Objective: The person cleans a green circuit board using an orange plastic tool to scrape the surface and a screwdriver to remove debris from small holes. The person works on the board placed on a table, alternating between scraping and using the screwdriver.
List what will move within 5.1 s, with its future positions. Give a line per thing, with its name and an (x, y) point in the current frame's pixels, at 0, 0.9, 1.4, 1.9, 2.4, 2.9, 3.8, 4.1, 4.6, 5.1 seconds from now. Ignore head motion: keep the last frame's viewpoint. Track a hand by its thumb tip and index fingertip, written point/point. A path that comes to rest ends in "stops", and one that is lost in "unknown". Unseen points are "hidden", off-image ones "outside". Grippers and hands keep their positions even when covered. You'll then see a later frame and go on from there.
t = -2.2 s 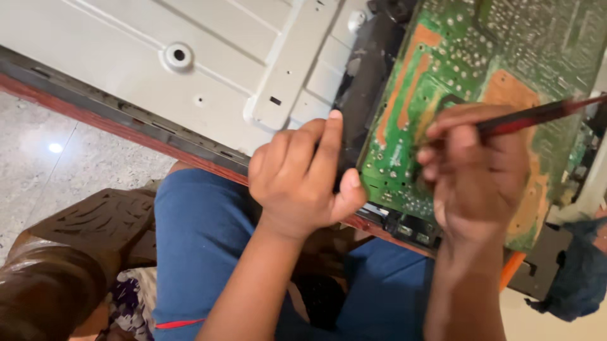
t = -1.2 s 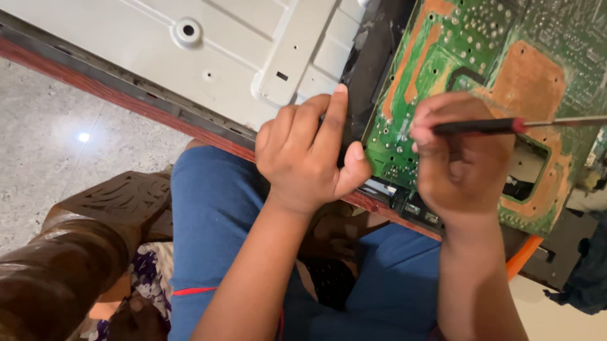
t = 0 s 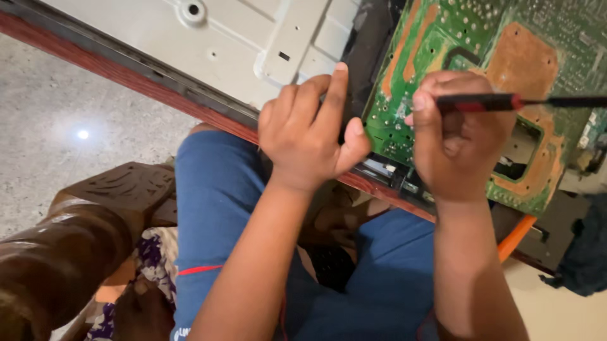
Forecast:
red and black metal scraper tool: (484, 102) (478, 105) (465, 70) (445, 63) (454, 66) (462, 56) (543, 77) (559, 39) (508, 114) (487, 86)
left hand: (360, 112)/(343, 63) (355, 107)/(345, 53) (353, 111)/(348, 54) (349, 112)/(348, 55) (349, 109)/(348, 58) (349, 104)/(339, 61) (353, 113)/(341, 71) (352, 108)/(342, 67) (378, 52)/(354, 58) (363, 60)/(356, 57)
right hand: (422, 99)/(435, 101) (411, 98)/(422, 103) (411, 89)/(415, 91) (401, 86)/(408, 90) (401, 93)/(411, 97) (410, 79)/(419, 88) (458, 80)/(472, 74) (486, 60)/(477, 55) (441, 103)/(452, 98) (433, 94)/(443, 78)

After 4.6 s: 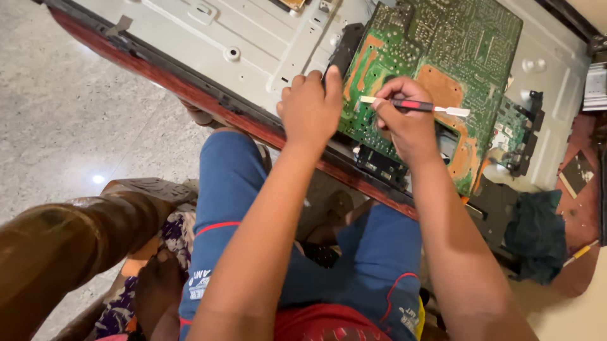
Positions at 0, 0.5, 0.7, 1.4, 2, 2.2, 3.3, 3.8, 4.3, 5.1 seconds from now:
red and black metal scraper tool: (413, 105) (396, 90) (388, 77) (384, 87) (391, 79) (389, 73) (385, 94) (397, 80) (409, 66) (412, 90)
left hand: (334, 77)/(323, 86) (327, 83)/(324, 84) (327, 87)/(323, 77) (331, 105)/(329, 73) (337, 107)/(335, 72) (337, 106)/(336, 70) (336, 108)/(318, 73) (434, 68)/(408, 78) (377, 78)/(369, 46) (350, 119)/(335, 75)
right hand: (375, 104)/(381, 100) (368, 97)/(372, 88) (361, 97)/(372, 77) (361, 100)/(365, 99) (361, 101)/(369, 101) (364, 98)/(366, 96) (362, 104)/(371, 105) (385, 92)/(384, 89) (402, 75)/(399, 72) (378, 108)/(384, 98)

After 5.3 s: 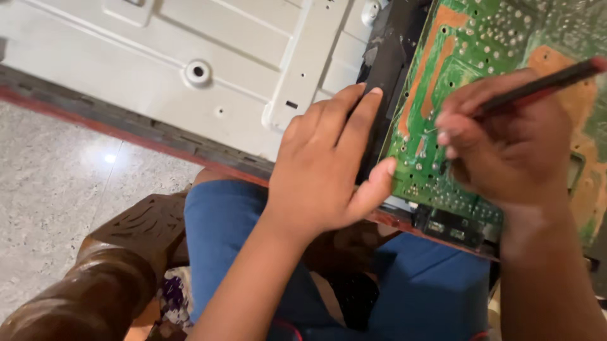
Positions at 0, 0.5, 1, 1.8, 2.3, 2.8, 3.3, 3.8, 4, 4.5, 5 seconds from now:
red and black metal scraper tool: (536, 89) (523, 66) (508, 65) (520, 72) (508, 69) (485, 86) (484, 104) (476, 112) (487, 100) (490, 94) (493, 93)
left hand: (391, 161)/(369, 94) (374, 152)/(369, 99) (374, 154)/(370, 101) (369, 146)/(364, 94) stops
right hand: (445, 123)/(468, 103) (440, 105)/(456, 102) (436, 102)/(453, 100) (436, 107)/(459, 99) (436, 105)/(453, 104) (423, 117)/(438, 124) (422, 127)/(439, 138) (423, 134)/(438, 139) (425, 130)/(438, 134) (428, 126)/(439, 131) (429, 124)/(436, 130)

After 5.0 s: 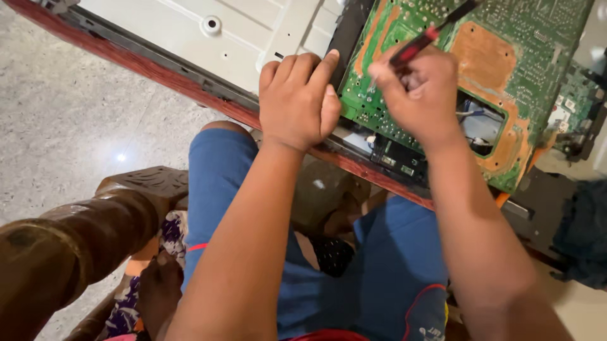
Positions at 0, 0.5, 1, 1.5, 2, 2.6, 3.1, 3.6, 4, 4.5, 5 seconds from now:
red and black metal scraper tool: (414, 47) (420, 21) (535, 204) (488, 129) stops
orange plastic brush: (505, 197) (505, 197) (505, 197) (505, 197) (481, 198) (443, 148) (430, 129) (375, 139) (420, 94) (489, 92) (551, 135)
left hand: (334, 88)/(335, 48) (337, 85)/(340, 44) (341, 84)/(346, 47) (332, 81)/(332, 45) (301, 171)/(283, 131) (217, 174)/(170, 148) (200, 162)/(165, 147) (199, 159)/(169, 143) (197, 162)/(174, 153) (204, 161)/(186, 158) (291, 89)/(250, 98)
right hand: (375, 71)/(382, 77) (386, 56)/(403, 59) (486, 212)/(485, 218) (535, 163)/(534, 167) (458, 217)/(473, 225) (447, 204)/(444, 178) (430, 202)/(423, 161) (419, 197)/(406, 157) (456, 170)/(436, 138) (499, 177)/(498, 155) (524, 189)/(552, 166)

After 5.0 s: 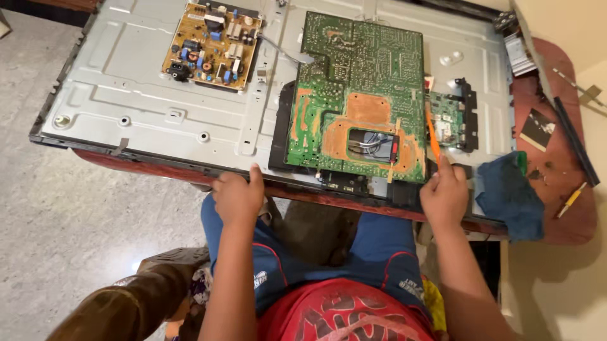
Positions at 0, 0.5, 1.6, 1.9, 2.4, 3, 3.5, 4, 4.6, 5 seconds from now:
red and black metal scraper tool: (395, 150) (397, 150) (328, 141) (330, 142) (330, 145) (318, 157) (326, 150) (328, 154) (326, 155) (322, 161)
orange plastic brush: (433, 138) (434, 159) stops
left hand: (256, 164)/(232, 179) (277, 133)/(256, 127) (274, 146)/(262, 142) (270, 147)/(261, 140) (272, 154)/(261, 138) stops
right hand: (436, 177)/(441, 156) (386, 160)/(399, 157) (309, 146)/(312, 144) (309, 148)/(311, 145) (307, 147)/(314, 144) (303, 153)/(298, 144) (303, 152)/(306, 146) (305, 154)/(310, 152) (303, 154)/(308, 152) (298, 155)/(305, 157)

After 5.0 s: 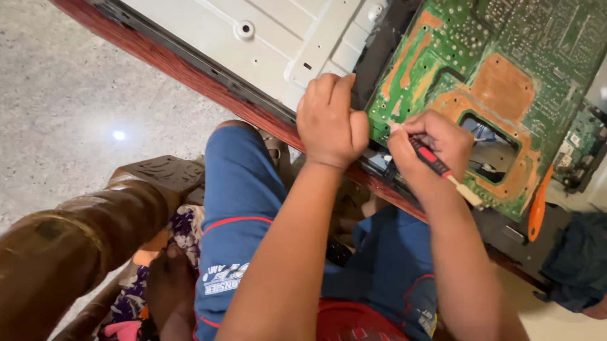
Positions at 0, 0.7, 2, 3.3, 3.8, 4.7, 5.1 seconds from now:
red and black metal scraper tool: (430, 157) (423, 156) (431, 110) (446, 132) (449, 125) (434, 148) (410, 164)
right hand: (395, 129)/(404, 136) (384, 132)/(396, 121) (381, 128)/(404, 127) (405, 126)/(405, 119) (393, 121)/(394, 119) (393, 133)/(400, 125) (383, 140)/(391, 129)

